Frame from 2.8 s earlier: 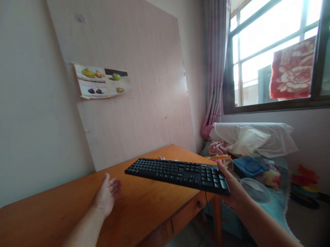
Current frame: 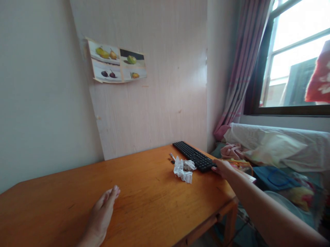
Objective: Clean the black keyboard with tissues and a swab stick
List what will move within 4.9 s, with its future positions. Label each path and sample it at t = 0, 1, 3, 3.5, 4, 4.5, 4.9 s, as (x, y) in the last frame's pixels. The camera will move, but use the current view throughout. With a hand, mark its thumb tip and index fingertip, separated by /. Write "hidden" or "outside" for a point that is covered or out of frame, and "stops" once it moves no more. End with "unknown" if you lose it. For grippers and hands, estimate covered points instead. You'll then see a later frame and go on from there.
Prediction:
right hand: (211, 161)/(216, 159) (205, 162)/(206, 163) unknown

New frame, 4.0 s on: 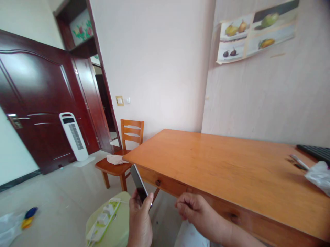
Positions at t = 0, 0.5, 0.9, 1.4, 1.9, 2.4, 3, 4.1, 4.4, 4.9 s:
smartphone: (140, 185) (178, 180) (184, 180) (189, 182) (193, 183) (193, 183) (195, 177) (199, 179) (202, 183) (205, 185)
left hand: (148, 193)/(144, 189) (187, 195)/(173, 175) (195, 196)/(178, 176) (179, 182)/(180, 174) (178, 181)/(183, 175) (178, 177)/(187, 175) (179, 174)/(190, 170) (188, 181)/(190, 177) (192, 187)/(190, 179) (194, 190)/(191, 182)
right hand: (177, 205)/(178, 215) (187, 179)/(179, 181) (194, 177)/(185, 182) (201, 177)/(190, 182) (201, 174)/(196, 184) (205, 175)/(194, 183) (202, 194)/(194, 176) (209, 179)/(203, 168) (208, 170)/(212, 154) (205, 168)/(210, 157)

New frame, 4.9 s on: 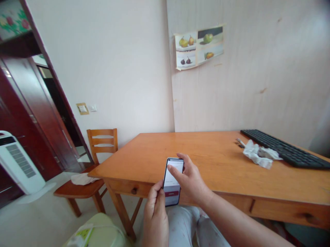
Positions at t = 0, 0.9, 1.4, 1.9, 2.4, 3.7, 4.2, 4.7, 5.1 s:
smartphone: (173, 181) (168, 181) (169, 180) (167, 179) (166, 178) (150, 188) (139, 197) (122, 220) outside
left hand: (163, 189)/(162, 182) (161, 185)/(159, 179) (162, 185)/(160, 178) (160, 184)/(159, 177) (159, 184)/(158, 178) (162, 200)/(146, 186) (151, 208)/(136, 197) (131, 228)/(114, 222) outside
right hand: (171, 166)/(177, 155) (174, 179)/(173, 182) (174, 179)/(172, 182) (172, 185)/(166, 181) (171, 188)/(165, 182) (158, 200)/(148, 199) (147, 213)/(133, 208) (151, 196)/(150, 183) (156, 181)/(156, 172)

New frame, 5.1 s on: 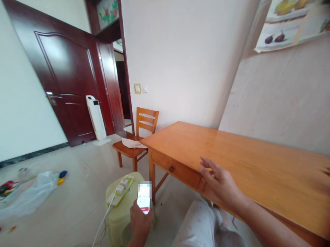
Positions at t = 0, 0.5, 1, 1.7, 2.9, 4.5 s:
smartphone: (144, 198) (139, 196) (137, 197) (138, 194) (138, 193) (152, 186)
left hand: (147, 208)/(137, 200) (143, 206)/(133, 202) (142, 205)/(133, 204) (143, 200)/(134, 199) (141, 201)/(133, 201) (181, 158)/(174, 147)
right hand: (202, 168)/(200, 160) (194, 170)/(191, 157) (187, 177)/(182, 163) (185, 178)/(179, 163) (186, 178)/(181, 163) (254, 180)/(257, 167)

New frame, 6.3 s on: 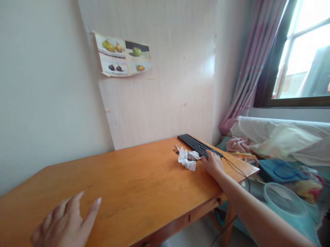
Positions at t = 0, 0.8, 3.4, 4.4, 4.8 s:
left hand: (102, 198)/(88, 190) (149, 163)/(145, 158) (147, 165)/(144, 162) stops
right hand: (204, 157)/(206, 151) (191, 164)/(192, 154) (226, 150)/(225, 148) (209, 151)/(216, 148) (204, 158)/(211, 146)

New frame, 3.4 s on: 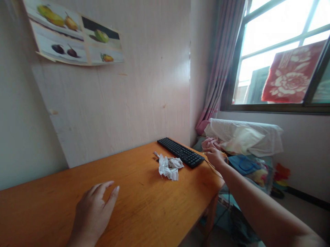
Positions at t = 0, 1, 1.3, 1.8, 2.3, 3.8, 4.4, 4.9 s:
black keyboard: (179, 151) (179, 151) (177, 149) (177, 150) (177, 149) hidden hidden (150, 162)
left hand: (117, 188)/(113, 184) (118, 189)/(114, 186) (118, 189)/(114, 186) (118, 189)/(115, 185) (118, 190)/(114, 186) (118, 188)/(115, 185) (116, 188)/(114, 184) (105, 183)/(106, 184)
right hand: (206, 153)/(204, 151) (191, 157)/(196, 152) (187, 165)/(192, 151) stops

